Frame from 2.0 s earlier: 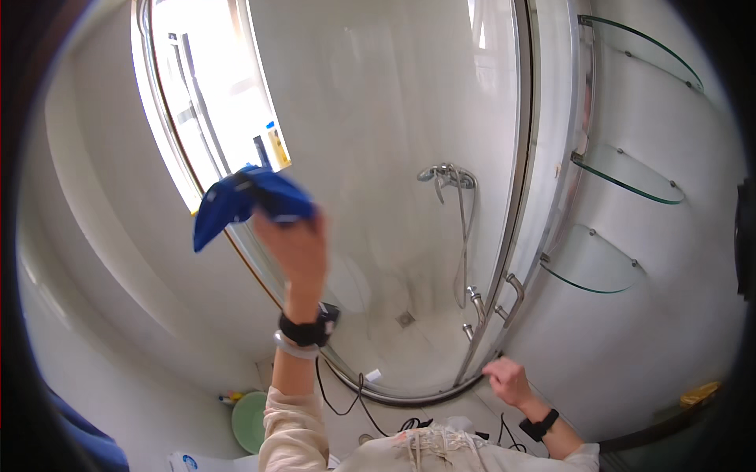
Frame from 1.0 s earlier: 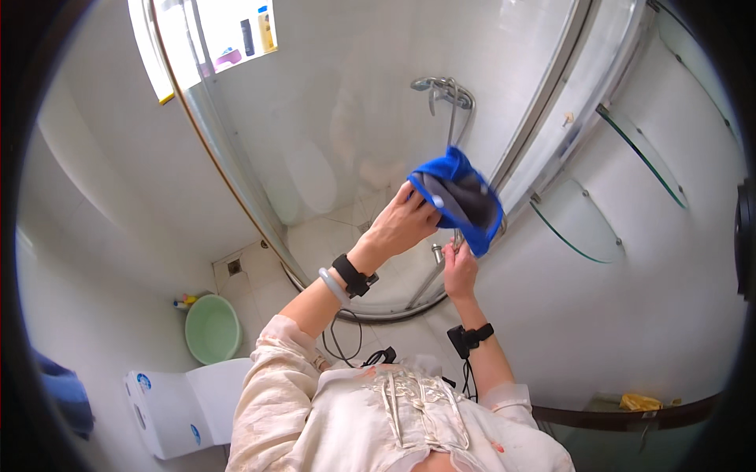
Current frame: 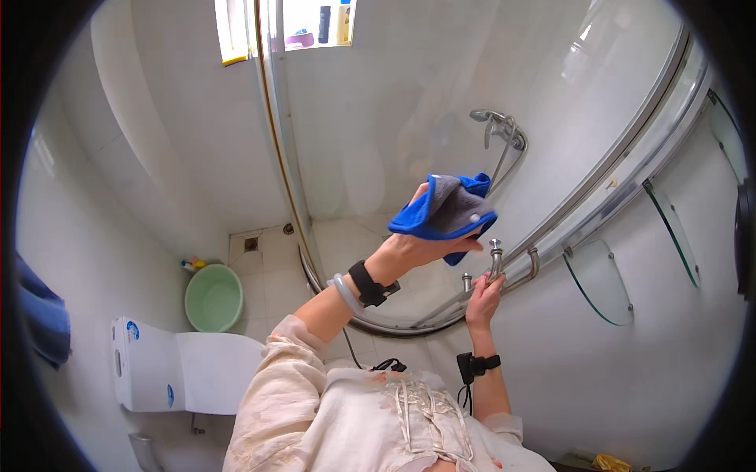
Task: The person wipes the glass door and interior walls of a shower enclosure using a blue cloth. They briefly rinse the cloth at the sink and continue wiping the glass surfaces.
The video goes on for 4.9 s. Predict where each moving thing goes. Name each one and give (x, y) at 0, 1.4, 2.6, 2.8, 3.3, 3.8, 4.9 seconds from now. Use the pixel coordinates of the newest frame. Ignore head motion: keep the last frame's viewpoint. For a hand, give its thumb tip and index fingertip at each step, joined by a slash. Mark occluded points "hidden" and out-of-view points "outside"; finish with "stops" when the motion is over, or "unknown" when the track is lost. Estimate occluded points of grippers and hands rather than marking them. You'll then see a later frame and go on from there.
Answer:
blue and grey cloth: (449, 212) (465, 206) (264, 40) outside outside (612, 106) (316, 33)
left hand: (473, 241)/(473, 204) (451, 209)/(462, 203) (278, 31)/(259, 24) (446, 24)/outside outside (591, 101)/(621, 107) (341, 39)/(316, 20)
right hand: (483, 277)/(489, 275) (482, 279)/(486, 278) (472, 277)/(480, 277) (476, 278)/(484, 278) (472, 277)/(481, 279) (463, 276)/(471, 275) (477, 280)/(484, 277)

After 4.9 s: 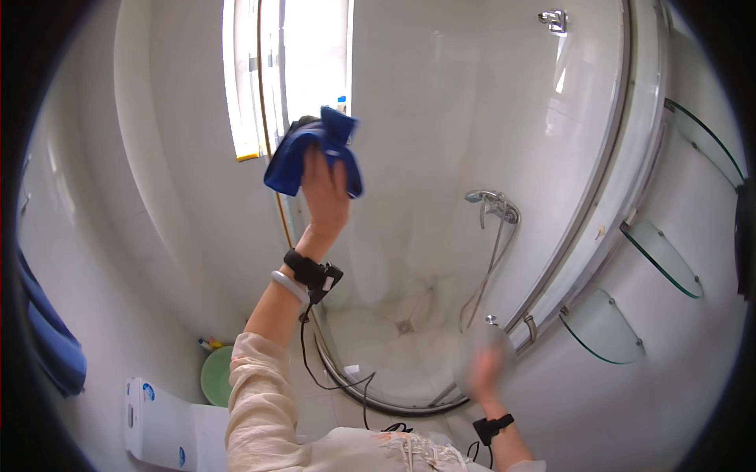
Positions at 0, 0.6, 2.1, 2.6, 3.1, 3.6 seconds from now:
blue and grey cloth: (314, 151) (268, 84) (296, 103) (310, 217) (427, 324) (468, 331)
left hand: (335, 156)/(312, 137) (300, 82)/(287, 70) (311, 128)/(300, 109) (330, 233)/(321, 223) (414, 330)/(424, 322) (454, 345)/(470, 334)
right hand: (481, 353)/(488, 350) (494, 354)/(499, 350) (498, 355)/(504, 354) (501, 354)/(506, 353) (490, 352)/(495, 351) (473, 352)/(481, 351)

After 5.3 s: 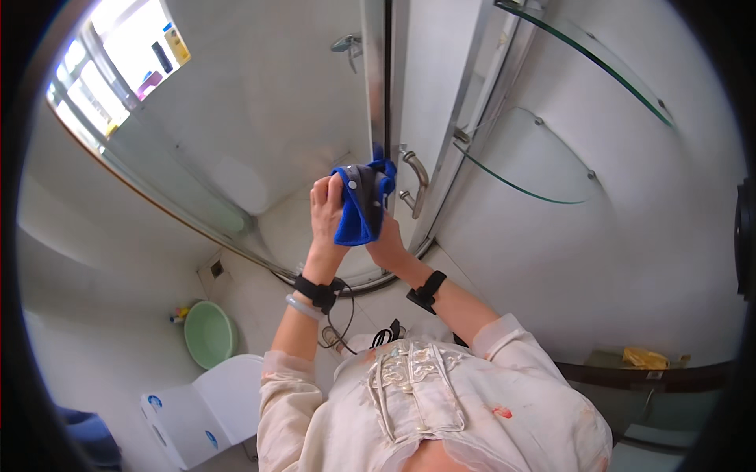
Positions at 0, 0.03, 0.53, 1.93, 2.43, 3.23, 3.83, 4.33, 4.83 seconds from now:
blue and grey cloth: (363, 201) (363, 199) (172, 226) (195, 195) (233, 227) (143, 153) (295, 130) (116, 142) (349, 89)
left hand: (364, 197)/(359, 177) (364, 201)/(360, 182) (185, 208)/(172, 211) (226, 186)/(202, 194) (232, 220)/(232, 227) (166, 162)/(144, 158) (276, 174)/(284, 148) (134, 150)/(125, 147) (304, 137)/(327, 106)
right hand: (363, 220)/(369, 210) (363, 220)/(368, 210) (352, 219)/(362, 212) (399, 205)/(403, 200) (404, 206)/(409, 199) (404, 205)/(406, 202) (398, 209)/(403, 208) (390, 212)/(396, 212) (389, 211)/(395, 212)

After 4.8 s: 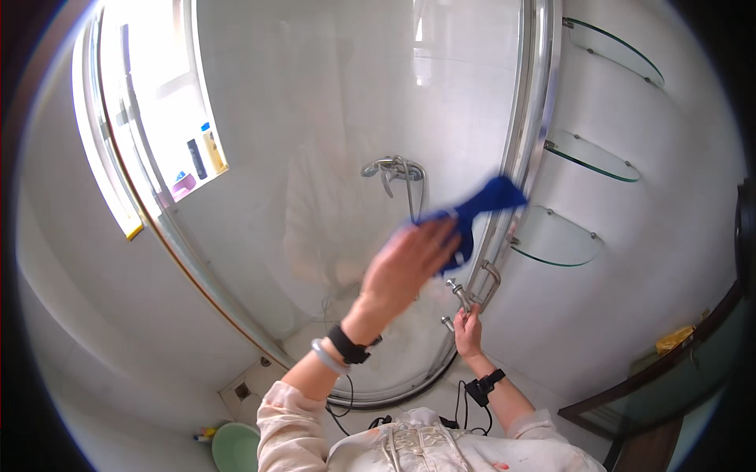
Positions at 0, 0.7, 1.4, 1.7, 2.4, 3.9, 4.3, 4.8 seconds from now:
blue and grey cloth: (463, 221) (211, 287) (348, 331) (264, 344) (308, 362) (366, 227) (488, 275) (512, 219)
left hand: (425, 260)/(448, 234) (224, 277)/(208, 272) (337, 327)/(333, 320) (281, 341)/(261, 341) (306, 358)/(300, 359) (400, 269)/(394, 240) (472, 302)/(480, 287) (502, 263)/(506, 250)
right hand: (458, 314)/(463, 314) (455, 315)/(458, 314) (465, 313)/(468, 311) (463, 312)/(467, 308) (465, 307)/(469, 305) (452, 315)/(459, 309) (478, 321)/(475, 317) (498, 236)/(498, 222)

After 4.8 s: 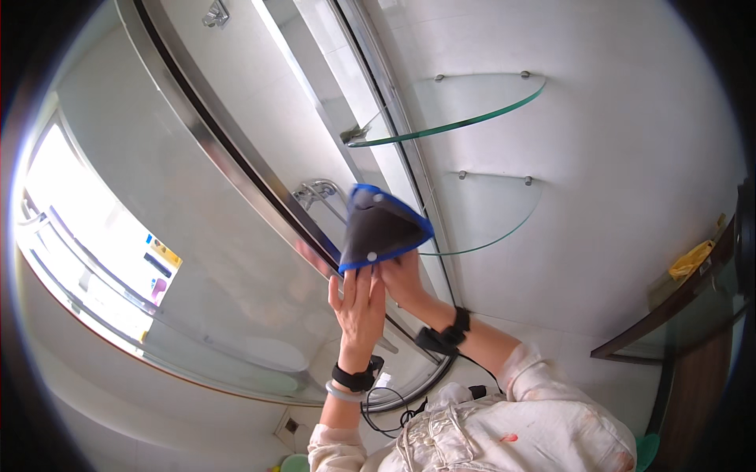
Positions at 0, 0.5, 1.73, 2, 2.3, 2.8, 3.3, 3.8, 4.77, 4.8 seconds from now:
blue and grey cloth: (380, 228) (349, 237) (365, 243) (353, 263) (327, 308) (225, 113) (125, 239) (163, 279) (49, 248) (79, 281)
left hand: (378, 286)/(377, 271) (386, 327)/(386, 308) (407, 299)/(409, 291) (399, 316)/(403, 308) (378, 350)/(382, 337) (352, 374)/(350, 369) stops
right hand: (373, 253)/(373, 234) (323, 233)/(336, 189) (347, 239)/(331, 215) (335, 260)/(321, 242) (324, 311)/(308, 304) (213, 105)/(201, 63) (125, 205)/(91, 208) (187, 265)/(139, 275) (82, 252)/(72, 253) (104, 279)/(95, 281)

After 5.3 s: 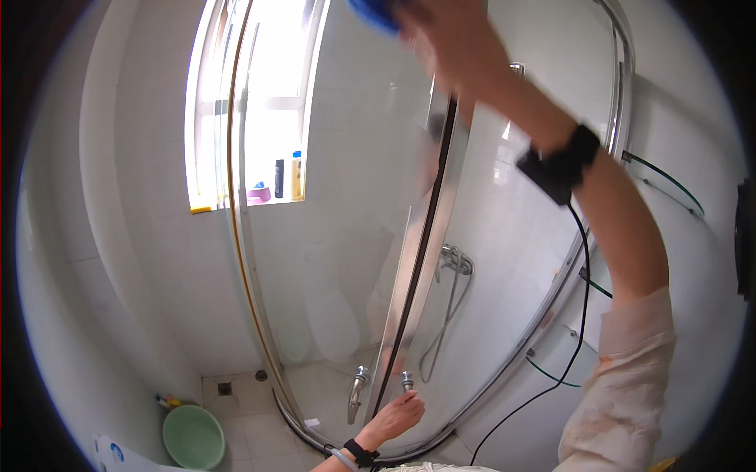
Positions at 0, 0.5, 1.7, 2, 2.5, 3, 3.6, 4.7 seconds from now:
blue and grey cloth: (376, 12) outside (502, 39) (550, 158) (440, 342) (422, 355) (512, 358) (423, 388)
left hand: (411, 417)/(416, 411) (410, 416)/(413, 412) (397, 419)/(402, 412) (404, 419)/(409, 412) (404, 415)/(402, 415) (405, 414)/(404, 414) (399, 406)/(405, 392) (391, 413)/(400, 400)
right hand: (417, 39)/(398, 21) outside (539, 63)/(536, 34) (573, 143)/(564, 129) (459, 349)/(448, 351) (439, 367)/(436, 364) (474, 375)/(489, 356) (399, 397)/(418, 388)

